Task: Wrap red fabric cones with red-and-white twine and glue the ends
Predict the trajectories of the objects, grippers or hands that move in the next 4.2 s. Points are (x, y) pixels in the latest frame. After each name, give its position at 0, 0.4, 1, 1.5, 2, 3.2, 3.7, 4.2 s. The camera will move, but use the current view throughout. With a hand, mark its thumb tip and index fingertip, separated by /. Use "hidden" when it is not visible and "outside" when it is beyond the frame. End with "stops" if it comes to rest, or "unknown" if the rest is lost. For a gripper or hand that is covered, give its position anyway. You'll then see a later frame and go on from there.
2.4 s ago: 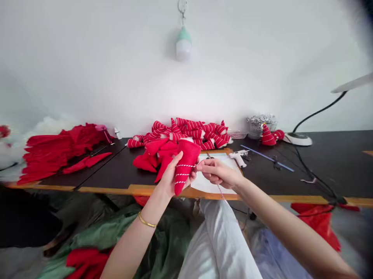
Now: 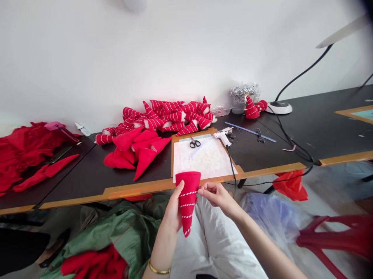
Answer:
red-and-white twine: (197, 192) (194, 190) (192, 192) (193, 188) (195, 187) (194, 185) (192, 185) (196, 184)
left hand: (184, 180)/(192, 185) (177, 177)/(192, 179) (188, 185)/(180, 178) (176, 182)/(187, 183) (179, 182)/(187, 180) (180, 181)/(191, 180) (190, 188)/(187, 184) (180, 188)/(193, 188)
right hand: (197, 190)/(203, 196) (193, 187)/(194, 192) (189, 192)/(191, 194) (192, 188)/(195, 192) (192, 189)/(196, 191) (193, 182)/(195, 188) (192, 185)/(196, 189) (196, 184)/(195, 179)

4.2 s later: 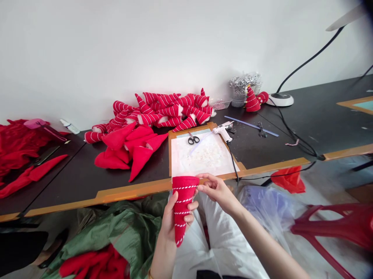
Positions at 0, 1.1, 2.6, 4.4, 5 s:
red fabric cone: (182, 206) (183, 206) (188, 205) (187, 205) (193, 184)
left hand: (180, 191)/(194, 189) (183, 192)/(190, 189) (190, 188)/(190, 184) (177, 186)/(188, 183) (200, 192)/(198, 186)

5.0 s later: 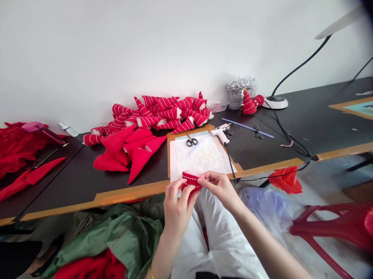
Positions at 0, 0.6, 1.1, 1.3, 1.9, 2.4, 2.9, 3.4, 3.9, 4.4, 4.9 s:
red fabric cone: (191, 184) (190, 208) (184, 207) (178, 208) (183, 204) (185, 140) (168, 128) (186, 104) (190, 136) (180, 147) (183, 154)
red-and-white twine: (197, 180) (194, 183) (182, 188) (190, 184) (192, 180) (212, 162) (221, 157) (225, 169) (208, 161) (197, 163) (198, 167)
left hand: (198, 193)/(196, 187) (194, 189)/(190, 182) (187, 187)/(181, 182) (180, 189)/(183, 187) (184, 186)/(187, 183) (164, 131)/(163, 129) (234, 184)/(234, 178) (260, 239)/(255, 253) (187, 204)/(183, 196) (176, 133)/(177, 130) (180, 141)/(181, 139)
right hand: (197, 180)/(199, 182) (195, 181)/(195, 181) (184, 191)/(181, 191) (191, 183)/(190, 182) (192, 177)/(192, 178) (182, 127)/(188, 134) (164, 92)/(173, 101) (181, 27)/(187, 59) (183, 106)/(187, 113) (180, 131)/(181, 135) (181, 137)/(180, 139)

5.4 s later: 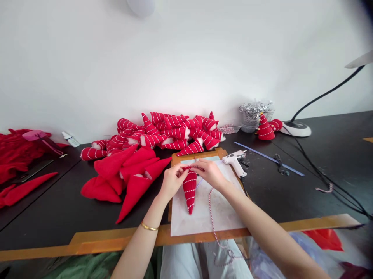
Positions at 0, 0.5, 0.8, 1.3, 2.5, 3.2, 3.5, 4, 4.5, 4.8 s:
right hand: (192, 168)/(189, 169) (193, 168)/(190, 169) (191, 169)/(189, 170) (189, 172)/(187, 173) (190, 170)/(188, 171) (190, 168)/(192, 171) (191, 168)/(194, 170) (203, 156)/(203, 149) (211, 167)/(210, 171) (196, 167)/(195, 163)

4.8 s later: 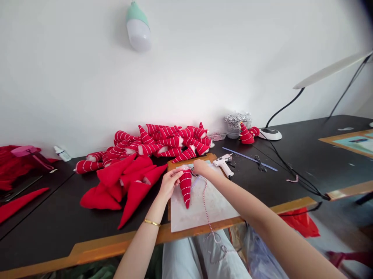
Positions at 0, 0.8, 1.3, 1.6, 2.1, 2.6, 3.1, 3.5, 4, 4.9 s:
black-handled scissors: (194, 172) (196, 179) (195, 179) (194, 178) (207, 169) (207, 175) stops
white hot glue gun: (223, 164) (223, 164) (223, 164) (223, 164) (223, 164) (223, 161) (258, 143) (211, 156) (205, 165) (204, 166)
right hand: (190, 171)/(190, 167) (194, 175)/(197, 189) (190, 174)/(194, 186) (189, 174)/(194, 186) (202, 174)/(211, 178) (223, 169)/(227, 164) (253, 145)/(251, 144) (210, 160)/(208, 163) (202, 170)/(205, 178) (201, 172)/(207, 180)

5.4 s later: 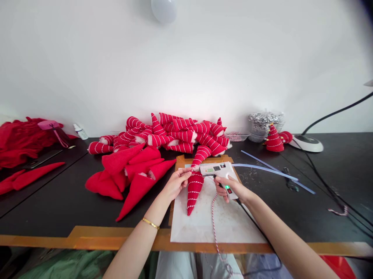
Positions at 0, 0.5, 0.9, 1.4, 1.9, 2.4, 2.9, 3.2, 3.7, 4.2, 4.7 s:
red fabric cone: (194, 190) (194, 190) (194, 190) (194, 190) (194, 190) (193, 191) (194, 189) (200, 189) (202, 191) stops
white hot glue gun: (219, 172) (219, 173) (219, 173) (219, 173) (219, 173) (220, 172) (227, 168) (220, 174) stops
left hand: (193, 174)/(193, 170) (193, 174)/(192, 170) (193, 174)/(192, 171) (193, 174)/(192, 172) (193, 174)/(192, 172) (192, 173)/(191, 172) (192, 172)/(192, 171) (192, 172)/(192, 176) stops
right hand: (214, 178)/(219, 187) (215, 178)/(219, 186) (215, 179)/(221, 189) (214, 180)/(220, 191) (214, 179)/(218, 186) (217, 179)/(223, 190) (223, 173)/(223, 180) (216, 180)/(219, 192) (215, 179)/(218, 191) (214, 180)/(220, 192) (214, 181)/(222, 191)

